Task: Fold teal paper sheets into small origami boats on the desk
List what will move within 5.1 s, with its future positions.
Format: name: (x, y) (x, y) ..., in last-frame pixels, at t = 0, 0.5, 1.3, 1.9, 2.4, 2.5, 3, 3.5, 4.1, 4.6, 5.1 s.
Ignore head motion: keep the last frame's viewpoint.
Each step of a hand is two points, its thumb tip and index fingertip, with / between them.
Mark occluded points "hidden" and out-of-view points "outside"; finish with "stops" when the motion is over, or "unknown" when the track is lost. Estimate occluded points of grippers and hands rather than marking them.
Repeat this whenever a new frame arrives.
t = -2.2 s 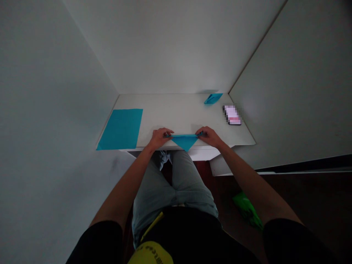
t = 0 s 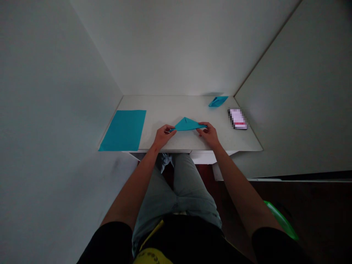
teal origami paper boat: (186, 125) (187, 128) (186, 130) (183, 131) (183, 134) (183, 135) (186, 139) (186, 142) (189, 136) (187, 131) (189, 131)
left hand: (176, 131)/(174, 129) (179, 133)/(175, 131) (178, 135)/(178, 126) (175, 135)/(178, 130) (177, 133)/(177, 132) (177, 132)/(177, 131) (179, 139)/(185, 133) (179, 143)/(182, 142) (185, 138)/(184, 134) (188, 138)/(187, 129) (190, 140)/(188, 129)
right hand: (196, 129)/(198, 124) (197, 127)/(199, 127) (190, 135)/(191, 124) (190, 136)/(186, 132) (190, 133)/(190, 133) (190, 132)/(191, 134) (190, 137)/(185, 133) (192, 145)/(190, 143) (196, 131)/(192, 131) (185, 134)/(186, 127) (186, 134)/(185, 127)

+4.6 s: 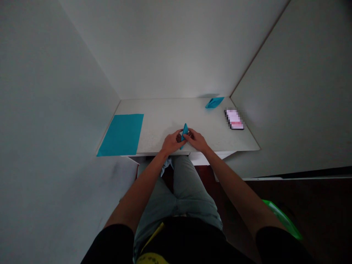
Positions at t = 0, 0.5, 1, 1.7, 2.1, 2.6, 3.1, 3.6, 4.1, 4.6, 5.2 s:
left hand: (186, 140)/(184, 130) (188, 142)/(186, 131) (186, 143)/(186, 132) (184, 140)/(183, 129) (177, 135)/(181, 130) (181, 135)/(181, 130) (179, 132)/(180, 133) (171, 125)/(170, 130) (181, 134)/(179, 131) (170, 125)/(174, 126) (170, 125)/(175, 125)
right hand: (183, 135)/(184, 129) (184, 136)/(182, 129) (184, 135)/(182, 130) (187, 134)/(185, 125) (191, 133)/(186, 130) (187, 134)/(187, 131) (190, 131)/(191, 133) (197, 125)/(199, 128) (188, 135)/(192, 132) (189, 131)/(194, 139) (202, 123)/(194, 123)

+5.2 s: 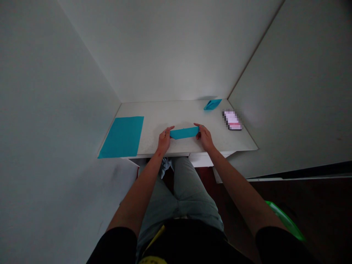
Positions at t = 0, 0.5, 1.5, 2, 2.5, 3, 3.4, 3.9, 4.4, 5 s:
teal origami paper boat: (184, 133) (184, 130) (191, 135) (219, 111) stops
teal paper sheet: (123, 136) (123, 136) (123, 136) (123, 136) (123, 136) (126, 136) (178, 136) stops
left hand: (169, 127)/(174, 127) (175, 129)/(176, 131) (174, 128)/(174, 127) (177, 130)/(176, 131) (176, 131)/(176, 132) (142, 141)/(135, 136) (187, 143)/(183, 136) (169, 142)/(167, 131) (169, 141)/(167, 132) (168, 140)/(164, 130)
right hand: (201, 125)/(193, 124) (199, 125)/(193, 125) (201, 138)/(202, 140) (215, 116)/(214, 117) (204, 131)/(203, 129) (203, 131)/(202, 130) (200, 131)/(201, 128) (194, 135)/(195, 127) (192, 141)/(192, 132) (191, 140)/(189, 131)

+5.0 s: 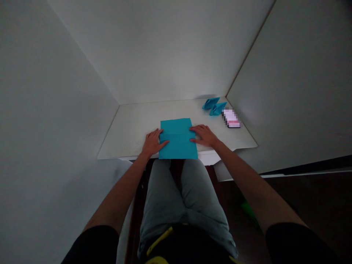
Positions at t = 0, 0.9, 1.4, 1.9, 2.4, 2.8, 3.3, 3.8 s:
left hand: (167, 140)/(163, 130) (165, 138)/(164, 131) (164, 137)/(166, 134) (159, 125)/(160, 129) (170, 139)/(162, 126) (170, 141)/(172, 136) (174, 152)/(175, 142) (174, 152)/(175, 143)
right hand: (190, 140)/(188, 130) (191, 138)/(187, 132) (193, 132)/(191, 131) (190, 120)/(190, 122) (188, 135)/(189, 130) (182, 143)/(180, 137) (183, 153)/(181, 140) (184, 152)/(181, 142)

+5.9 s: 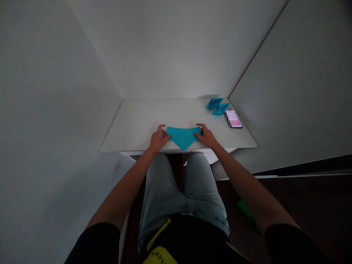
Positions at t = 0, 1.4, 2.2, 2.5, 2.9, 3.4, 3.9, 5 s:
teal paper sheet: (183, 137) (186, 145) (186, 149) (186, 152) (183, 128) (183, 129) stops
left hand: (170, 134)/(166, 125) (173, 146)/(171, 136) (171, 149)/(174, 145) (171, 149)/(173, 147) (172, 132)/(170, 131) (175, 134)/(172, 132) stops
right hand: (194, 133)/(195, 124) (197, 143)/(196, 134) (198, 151)/(195, 145) (199, 148)/(196, 147) (196, 130)/(197, 129) (195, 132)/(195, 128) (194, 132)/(194, 129) (194, 131)/(195, 132)

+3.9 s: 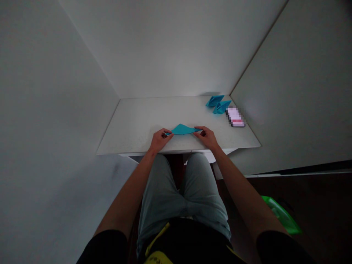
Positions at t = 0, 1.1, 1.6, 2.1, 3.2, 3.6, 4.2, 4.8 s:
teal paper sheet: (182, 130) (183, 132) (182, 132) (187, 131) (183, 139) (183, 139) (185, 141) (184, 132)
left hand: (173, 134)/(171, 134) (174, 135)/(171, 135) (179, 139)/(174, 133) (179, 135)/(180, 126) (175, 136)/(174, 138) (175, 137)/(179, 131) (177, 144)/(182, 140) (180, 134)/(179, 130)
right hand: (193, 133)/(194, 128) (194, 131)/(195, 132) (194, 130)/(196, 133) (192, 133)/(195, 127) (190, 135)/(191, 137) (190, 137)/(185, 134) (191, 143)/(188, 141) (191, 130)/(190, 130)

